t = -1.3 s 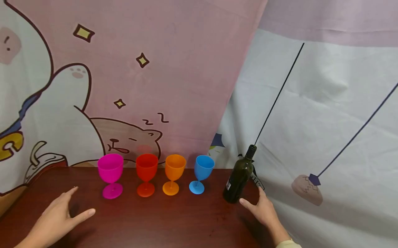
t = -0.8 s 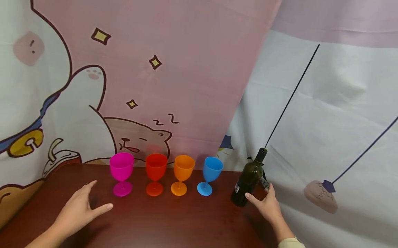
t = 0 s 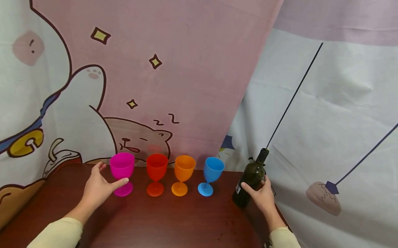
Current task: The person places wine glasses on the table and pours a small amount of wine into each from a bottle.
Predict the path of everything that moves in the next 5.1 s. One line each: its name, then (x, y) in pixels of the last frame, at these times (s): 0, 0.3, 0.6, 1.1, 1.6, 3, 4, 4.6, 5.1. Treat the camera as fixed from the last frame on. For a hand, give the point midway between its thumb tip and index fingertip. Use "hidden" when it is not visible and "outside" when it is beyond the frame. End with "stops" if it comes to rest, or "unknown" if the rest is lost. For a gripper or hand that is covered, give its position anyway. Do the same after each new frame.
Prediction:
magenta plastic goblet: (123, 174) (123, 173) (123, 173) (126, 175) (145, 193) (173, 199) (175, 201) stops
dark green wine bottle: (251, 180) (250, 180) (250, 180) (250, 179) (247, 183) (225, 184) (228, 179) stops
left hand: (117, 172) (121, 169) (123, 168) (128, 172) (150, 189) (178, 195) (180, 196) stops
right hand: (260, 179) (255, 177) (254, 177) (253, 177) (249, 180) (225, 184) (227, 181) stops

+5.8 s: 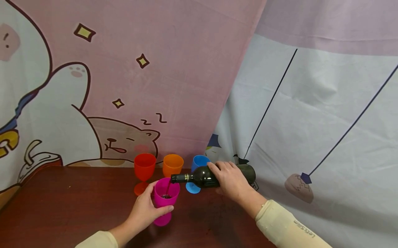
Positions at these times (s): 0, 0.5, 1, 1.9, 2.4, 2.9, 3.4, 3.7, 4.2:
magenta plastic goblet: (166, 200) (166, 200) (166, 200) (167, 202) (166, 201) (144, 197) (105, 179) stops
dark green wine bottle: (217, 176) (206, 182) (202, 186) (234, 182) stops
left hand: (172, 195) (171, 195) (172, 195) (172, 195) (172, 196) (149, 192) (109, 173) stops
right hand: (216, 177) (208, 183) (202, 183) (236, 176) (236, 178) stops

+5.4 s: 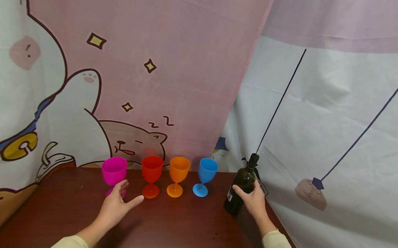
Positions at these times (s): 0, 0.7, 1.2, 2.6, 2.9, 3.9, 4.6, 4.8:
red plastic goblet: (152, 176) (152, 176) (152, 176) (150, 178) (148, 184) (169, 205) stops
dark green wine bottle: (241, 187) (241, 186) (241, 186) (241, 186) (241, 186) (242, 186) (233, 184) (228, 183)
left hand: (138, 189) (147, 176) (150, 169) (154, 169) (155, 175) (177, 196) (178, 193) (178, 192)
right hand: (246, 181) (246, 181) (246, 182) (246, 181) (247, 181) (247, 180) (234, 180) (229, 182)

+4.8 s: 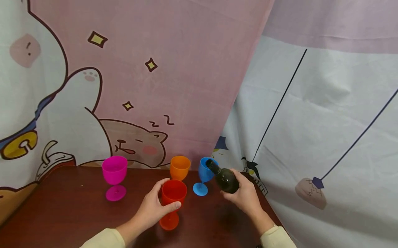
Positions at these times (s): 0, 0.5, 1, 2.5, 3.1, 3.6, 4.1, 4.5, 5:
dark green wine bottle: (229, 183) (223, 187) (225, 184) hidden (226, 184) (219, 192) (218, 191) (230, 190) (236, 191)
right hand: (230, 181) (221, 185) (221, 185) unknown

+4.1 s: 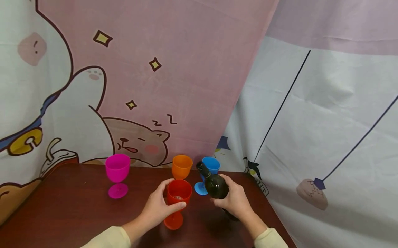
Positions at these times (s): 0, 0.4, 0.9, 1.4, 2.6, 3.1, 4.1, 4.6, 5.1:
red plastic goblet: (178, 203) (178, 202) (178, 202) (178, 203) (152, 179) (152, 175) stops
orange plastic goblet: (182, 169) (182, 169) (182, 169) (182, 169) (182, 169) (182, 169) (182, 169) (184, 172) (185, 178)
dark green wine bottle: (220, 190) (231, 189) (237, 190) stops
left hand: (184, 191) (184, 192) (184, 191) (184, 192) (155, 169) (154, 165) (182, 177) (185, 165) (185, 171)
right hand: (219, 188) (235, 182) (242, 183) stops

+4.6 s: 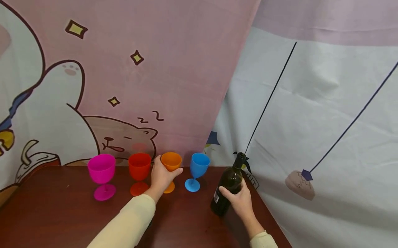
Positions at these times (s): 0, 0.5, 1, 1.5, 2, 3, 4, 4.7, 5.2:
orange plastic goblet: (170, 172) (170, 178) (164, 197) (165, 200) stops
dark green wine bottle: (228, 186) (228, 186) (227, 186) (224, 185) (216, 183) (220, 178) stops
left hand: (174, 163) (174, 170) (171, 189) (173, 191) stops
right hand: (231, 181) (231, 181) (231, 180) (226, 180) (217, 181) (216, 178) stops

